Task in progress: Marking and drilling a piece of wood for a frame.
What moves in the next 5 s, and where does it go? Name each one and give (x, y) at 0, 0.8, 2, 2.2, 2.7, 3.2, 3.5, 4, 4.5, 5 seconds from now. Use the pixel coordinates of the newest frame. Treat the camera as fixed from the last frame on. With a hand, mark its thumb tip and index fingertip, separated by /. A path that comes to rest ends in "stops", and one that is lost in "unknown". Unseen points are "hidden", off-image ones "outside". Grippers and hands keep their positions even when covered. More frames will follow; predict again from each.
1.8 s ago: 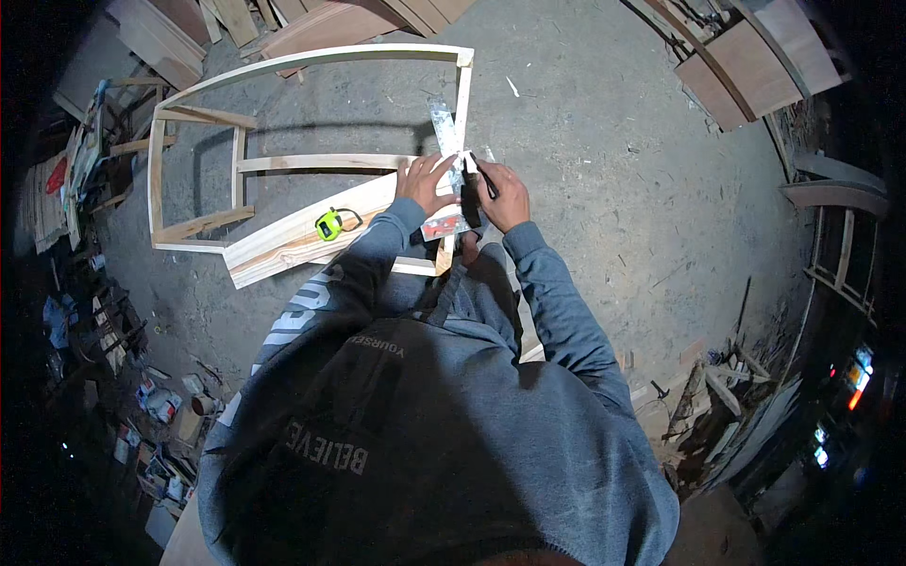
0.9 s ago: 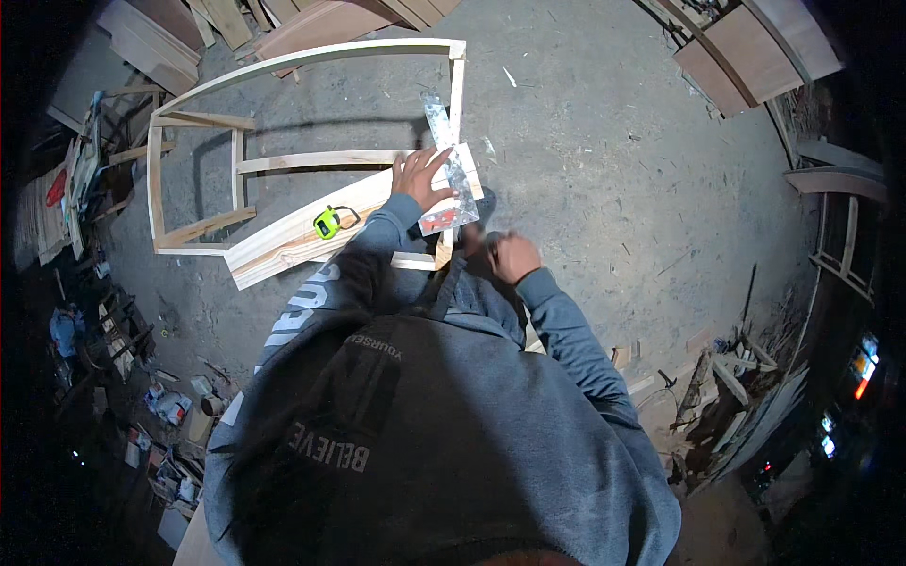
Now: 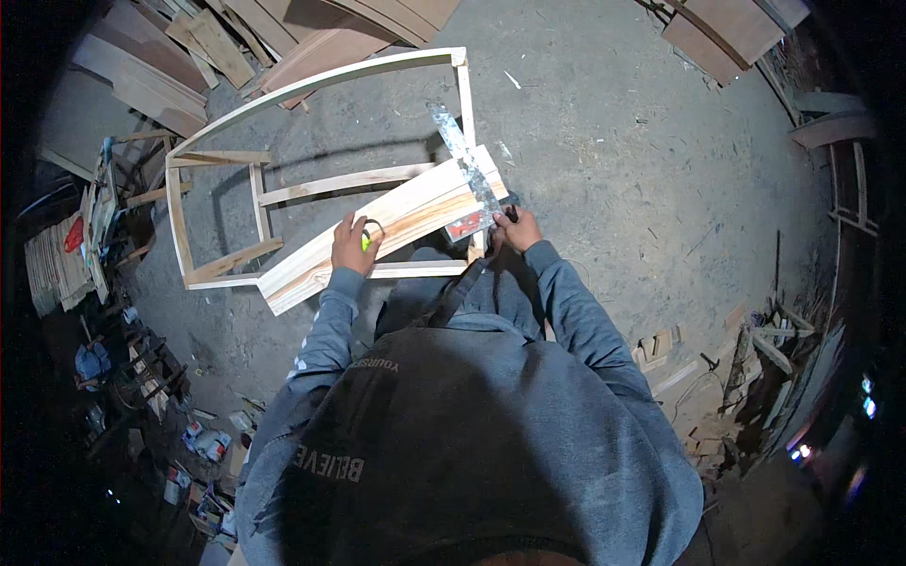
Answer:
black marking pen: (512, 214) (411, 248) (527, 184) (521, 182) (530, 170) (537, 170) (514, 169) (497, 186) stops
metal try square with red handle: (471, 170) (335, 251) stops
lime-green tape measure: (364, 239) (334, 261) (395, 237) stops
left hand: (379, 240)/(362, 217) (336, 239)/(345, 235) (413, 230)/(405, 233) (411, 235)/(403, 240) stops
right hand: (494, 214)/(496, 213) (398, 250)/(411, 245) (512, 185)/(521, 184) (507, 188)/(515, 183) (511, 155)/(503, 180) (509, 175)/(507, 167) (497, 186)/(496, 182) (483, 200)/(481, 193) stops

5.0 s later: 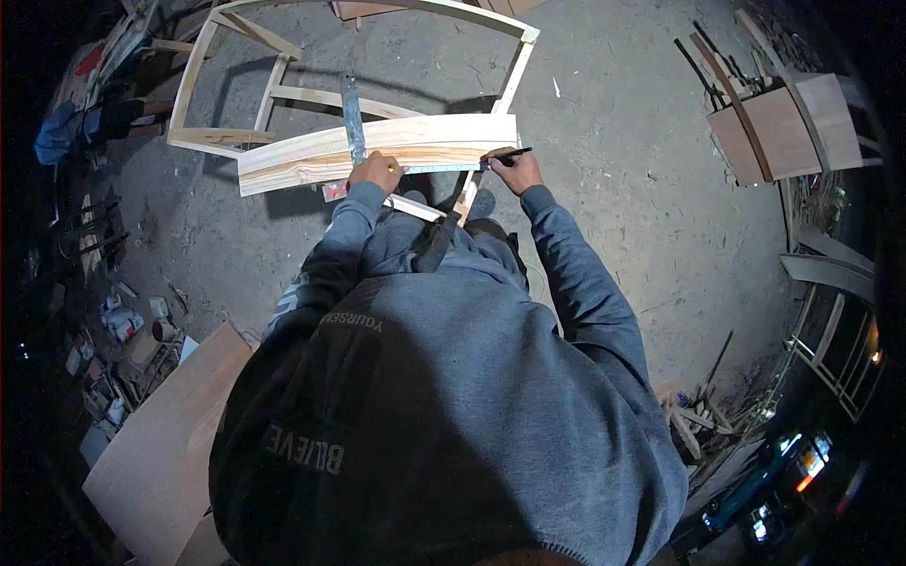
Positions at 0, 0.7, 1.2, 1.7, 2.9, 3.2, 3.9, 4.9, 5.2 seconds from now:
black marking pen: (508, 154) (525, 181) (523, 135) (532, 132) (505, 114) (504, 113) (527, 113) (495, 173) (495, 174)
lime-green tape measure: (389, 168) (391, 168) (390, 126) (391, 122) (390, 125) (390, 124) (390, 127) (384, 137) (384, 137)
left hand: (405, 167)/(394, 170) (408, 168)/(396, 173) (406, 127)/(396, 130) (408, 124)/(395, 125) (404, 128)/(394, 128) (405, 127)/(395, 127) (406, 128)/(396, 131) (399, 139)/(388, 142) (401, 138)/(388, 141)
right hand: (491, 162)/(492, 158) (525, 172)/(521, 164) (522, 127)/(519, 118) (524, 124)/(523, 114) (487, 122)/(490, 118) (486, 120)/(490, 117) (506, 111)/(506, 108) (497, 181)/(499, 149) (496, 179)/(500, 151)

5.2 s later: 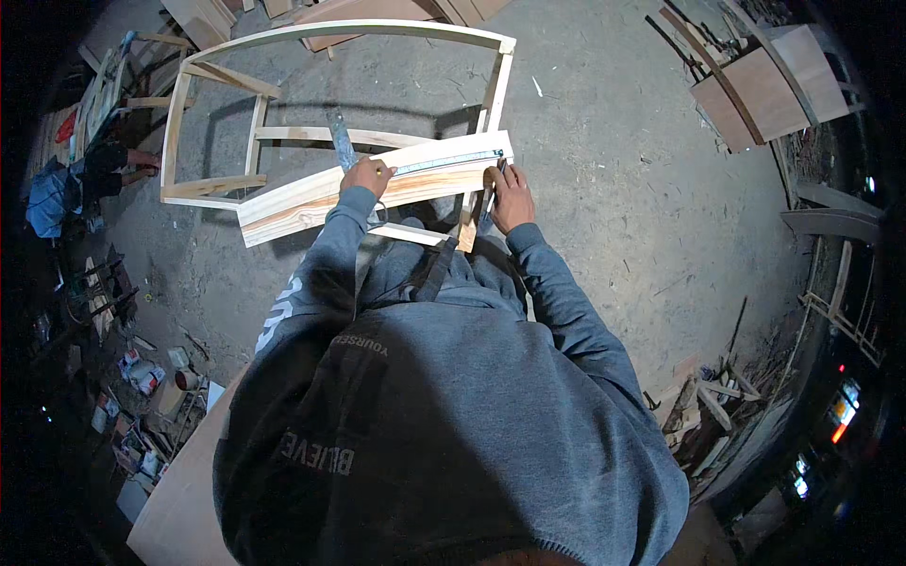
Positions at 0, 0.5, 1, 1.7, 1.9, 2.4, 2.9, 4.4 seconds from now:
black marking pen: (494, 191) (446, 197) (389, 209) (563, 225) (550, 206) (525, 196) (532, 193) (489, 198)
metal try square with red handle: (345, 154) (345, 154) (349, 179) (544, 173) (539, 161) (531, 146) (534, 143) (470, 157)
lime-green tape measure: (379, 171) (321, 193) (313, 200) (302, 211) stops
left hand: (395, 169)/(384, 174) (341, 185)/(327, 181) (334, 205)/(320, 185) (355, 187)/(344, 164) (411, 173)/(397, 144) (437, 181)/(413, 142) (440, 178)/(416, 141) (450, 175)/(462, 145)
right hand: (496, 196)/(496, 168) (451, 205)/(445, 191) (371, 222)/(376, 222) (542, 216)/(548, 209) (530, 201)/(535, 195) (508, 193)/(514, 186) (514, 189)/(520, 182) (474, 193)/(478, 197)

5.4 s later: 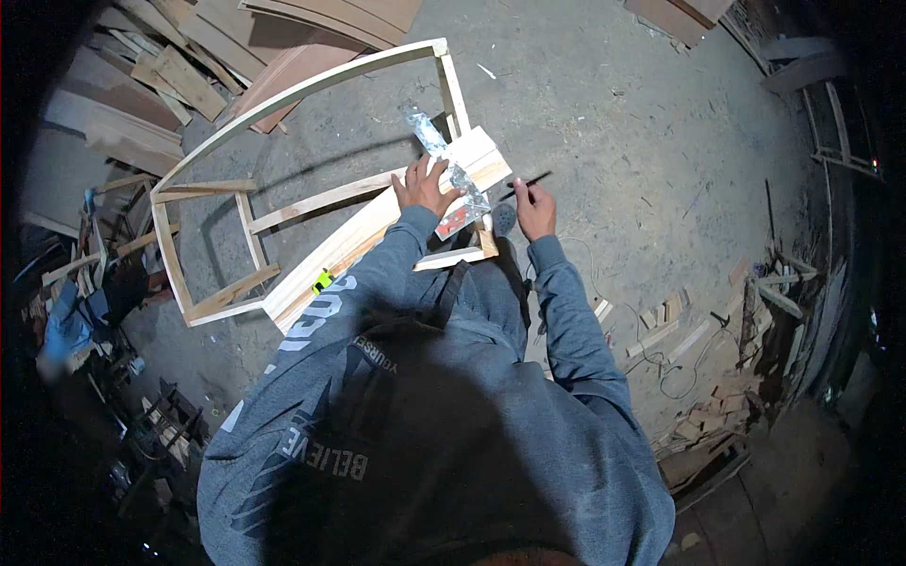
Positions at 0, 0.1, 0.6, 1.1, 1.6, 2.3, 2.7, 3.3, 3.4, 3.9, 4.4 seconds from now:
black marking pen: (531, 183) (521, 174) (471, 158) (477, 173) (524, 206) (502, 194) (517, 209) (427, 254) (423, 253) (430, 267) (523, 270)
metal try square with red handle: (456, 174) (450, 168) (444, 164) (441, 162) (451, 169) (454, 166) (480, 167) (391, 220) (374, 222) (396, 222) (513, 217)
lime-green tape measure: (323, 280) (323, 280) (323, 280) (323, 280) (323, 280) (323, 280) (323, 280) (349, 261) (373, 270) (417, 266) (489, 258)
right hand: (515, 183)/(516, 187) (502, 175)/(503, 172) (464, 159)/(460, 147) (471, 175)/(467, 165) (513, 209)/(520, 206) (481, 196)/(488, 200) (499, 207)/(500, 214) (413, 264)/(414, 262) (404, 257)/(401, 259) (407, 269)/(406, 274) (503, 265)/(502, 266)

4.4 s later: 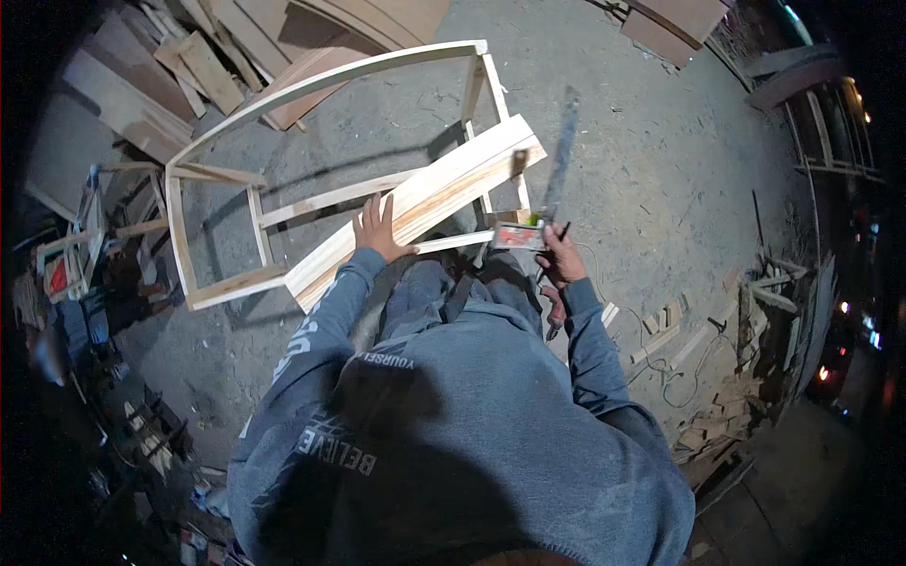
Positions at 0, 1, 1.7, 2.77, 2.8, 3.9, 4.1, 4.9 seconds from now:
black marking pen: (563, 232) (564, 239) (558, 234) (575, 242) (575, 243) (550, 234) (510, 224) (547, 214)
metal try square with red handle: (553, 184) (560, 180) (548, 177) (579, 188) (579, 187) (532, 188) (479, 182) (512, 174)
lime-green tape measure: (534, 219) (541, 218) (530, 218) (552, 222) (552, 221) (546, 225) (504, 217) (424, 234)
orange-streaked wooden strip: (419, 222) (418, 226) (427, 245) (413, 245) (413, 245) (423, 221) (418, 231) (414, 226)
pale wooden strip: (403, 190) (403, 190) (403, 190) (401, 203) (401, 205) (412, 212) stops
right hand: (545, 228)/(543, 230) (553, 227)/(550, 229) (543, 225)/(539, 225) (561, 230)/(556, 232) (561, 230)/(556, 233) (530, 229)/(526, 233) (487, 228)/(486, 231) (531, 216)/(530, 214)

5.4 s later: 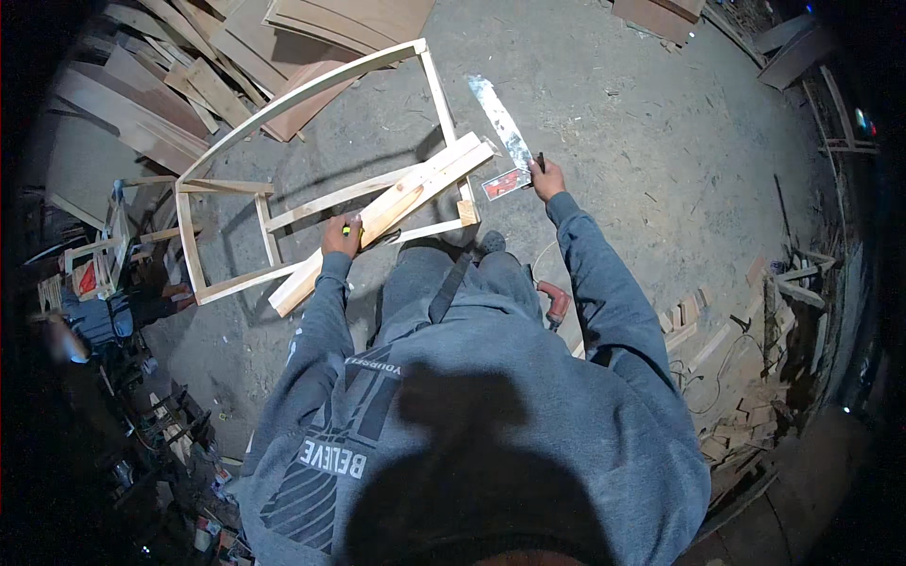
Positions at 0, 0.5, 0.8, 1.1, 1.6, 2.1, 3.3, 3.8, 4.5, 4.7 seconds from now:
black marking pen: (541, 163) (518, 157) (516, 161) (511, 163) (510, 161) (510, 162) (481, 216) (473, 205) stops
metal try square with red handle: (510, 141) (481, 131) (478, 132) (474, 135) (475, 135) (476, 135) (445, 173) (439, 162) stops
left hand: (359, 219)/(350, 224) (395, 215)/(375, 189) (436, 180)/(416, 179) (436, 179)/(414, 180) (446, 186)/(429, 165) (456, 194)/(431, 163) (448, 180)/(438, 153) (447, 180)/(431, 148) stops
right hand: (527, 161)/(526, 161) (507, 155)/(506, 152) (505, 158)/(505, 153) (501, 159)/(501, 154) (500, 158)/(501, 153) (502, 157)/(504, 154) (466, 212)/(462, 216) (456, 197)/(454, 204) (459, 192)/(457, 203) (460, 191)/(455, 201)

